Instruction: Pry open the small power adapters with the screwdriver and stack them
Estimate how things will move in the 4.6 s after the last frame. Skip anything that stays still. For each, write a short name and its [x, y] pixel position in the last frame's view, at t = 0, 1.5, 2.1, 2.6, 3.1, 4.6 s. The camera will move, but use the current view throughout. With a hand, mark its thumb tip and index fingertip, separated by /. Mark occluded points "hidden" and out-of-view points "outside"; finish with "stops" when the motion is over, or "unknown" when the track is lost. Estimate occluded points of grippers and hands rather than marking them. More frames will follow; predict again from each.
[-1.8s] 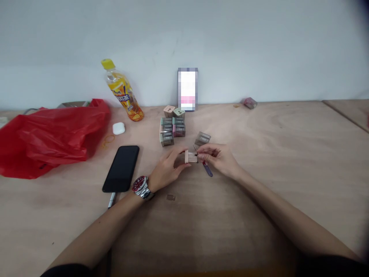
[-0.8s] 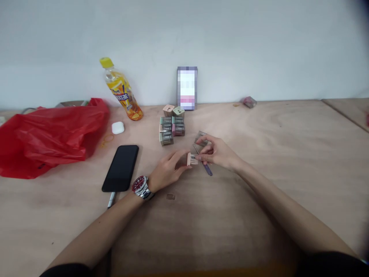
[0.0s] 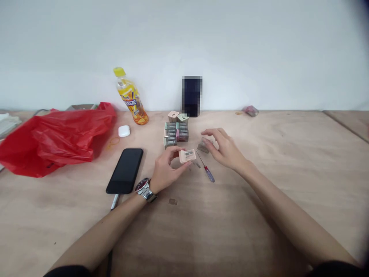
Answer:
small pink plastic block (sharpener body): [187, 155] [187, 155] [186, 154] [186, 155] [186, 155] [192, 161]
purple and red screwdriver: [206, 169] [211, 173] [211, 164] [210, 163] [210, 162] [217, 152]
left hand: [189, 163]/[184, 150] [188, 161]/[183, 148] [187, 161]/[183, 149] [188, 161]/[183, 148] [188, 161]/[183, 148] [191, 166]/[190, 155]
right hand: [204, 140]/[201, 133] [218, 175]/[214, 177] [211, 162]/[215, 161] [210, 162]/[213, 161] [211, 162]/[213, 161] [218, 148]/[220, 150]

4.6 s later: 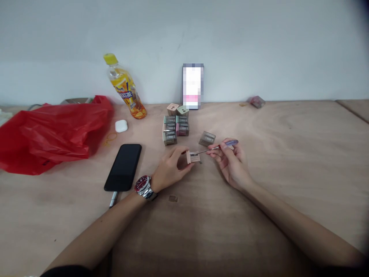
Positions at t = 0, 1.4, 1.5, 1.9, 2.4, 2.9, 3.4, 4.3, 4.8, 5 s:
purple and red screwdriver: [220, 147] [218, 147] [216, 148] [207, 145] [205, 141] [199, 140] [209, 146] [201, 146] stops
right hand: [221, 143]/[223, 145] [215, 149]/[220, 143] [211, 150]/[216, 141] [201, 149]/[201, 150] [198, 148]/[198, 150] [193, 149]/[197, 149] [206, 143]/[203, 130] [198, 145]/[202, 141] [200, 143]/[203, 139] [203, 140]/[199, 130]

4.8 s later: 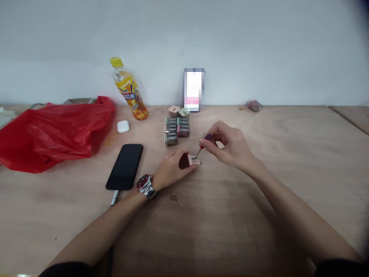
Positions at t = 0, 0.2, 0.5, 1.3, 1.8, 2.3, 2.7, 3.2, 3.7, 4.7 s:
purple and red screwdriver: [202, 146] [203, 144] [203, 144] [202, 147] [205, 148] [207, 147] [212, 147] [214, 147] stops
right hand: [202, 143]/[205, 140] [205, 141]/[200, 131] [208, 140]/[200, 136] [202, 144]/[202, 141] [203, 146]/[206, 145] [210, 146]/[207, 138] [215, 143]/[212, 137] [217, 143]/[221, 147] [220, 150]/[221, 148] [220, 145]/[220, 146]

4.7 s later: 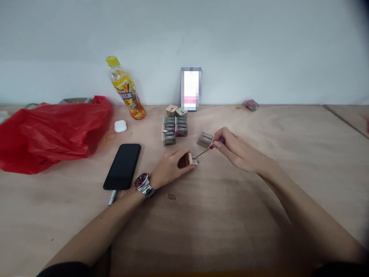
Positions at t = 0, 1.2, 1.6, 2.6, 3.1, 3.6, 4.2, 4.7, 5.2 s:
small pink plastic block (sharpener body): [193, 160] [193, 160] [193, 160] [193, 160] [193, 160] [193, 160] [187, 153] stops
left hand: [194, 167]/[192, 152] [195, 167]/[192, 152] [195, 167]/[193, 152] [195, 167]/[193, 152] [195, 167]/[193, 152] [195, 167]/[194, 152] [187, 157]/[186, 145] [188, 159]/[190, 143] [192, 165]/[197, 159]
right hand: [217, 144]/[217, 145] [214, 143]/[213, 145] [209, 143]/[212, 147] [205, 149]/[206, 142] [199, 156]/[197, 159] [202, 152]/[201, 155] [204, 153]/[204, 156] [203, 154]/[203, 156] [202, 157]/[201, 159]

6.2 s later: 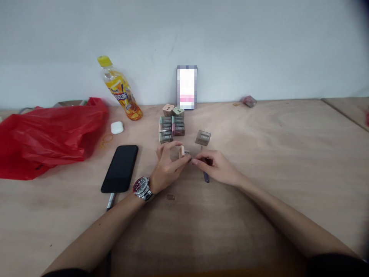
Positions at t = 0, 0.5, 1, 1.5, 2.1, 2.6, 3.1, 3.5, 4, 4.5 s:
small pink plastic block (sharpener body): [184, 152] [184, 151] [186, 154] [189, 154] [190, 154] [191, 154] [191, 155] [188, 154] [183, 149] [182, 148]
purple and red screwdriver: [205, 170] [205, 170] [205, 170] [205, 170] [205, 170] [205, 170] [205, 170] [205, 170] [200, 170] [207, 153]
small metal blade: [191, 160] [192, 159] [193, 158] [197, 155] [193, 157] [193, 156] [194, 157] hidden hidden hidden
left hand: [185, 159]/[190, 158] [186, 160]/[190, 156] [187, 160]/[186, 150] [187, 160]/[186, 146] [189, 163]/[187, 148] [189, 163]/[187, 148] [191, 164]/[189, 149] [188, 161]/[184, 146] [186, 156]/[180, 144] [184, 154]/[179, 143]
right hand: [194, 160]/[194, 167] [196, 161]/[194, 163] [196, 159]/[194, 162] [200, 154]/[201, 159] [197, 156]/[200, 162] [198, 154]/[200, 157] [196, 157]/[199, 160] [205, 153]/[200, 153] [206, 163]/[205, 168] [201, 157]/[203, 157]

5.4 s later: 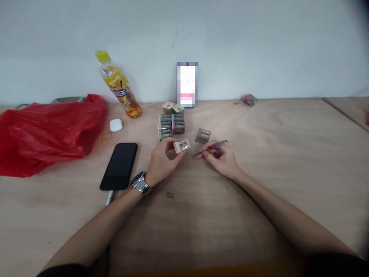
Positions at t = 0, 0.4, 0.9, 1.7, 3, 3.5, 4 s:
small pink plastic block (sharpener body): [182, 145] [185, 149] [188, 153] [188, 153] [189, 155] stops
purple and red screwdriver: [210, 148] [218, 140] [214, 141] [212, 141] [202, 146] stops
left hand: [185, 153]/[179, 142] [184, 154]/[182, 143] [186, 158]/[186, 146] [186, 158]/[186, 146] [188, 161]/[188, 149] stops
right hand: [203, 151]/[205, 151] [209, 144]/[211, 142] [204, 146]/[207, 144] [205, 145]/[206, 144] [195, 153]/[198, 153] [206, 145]/[201, 131] [208, 145]/[203, 133]

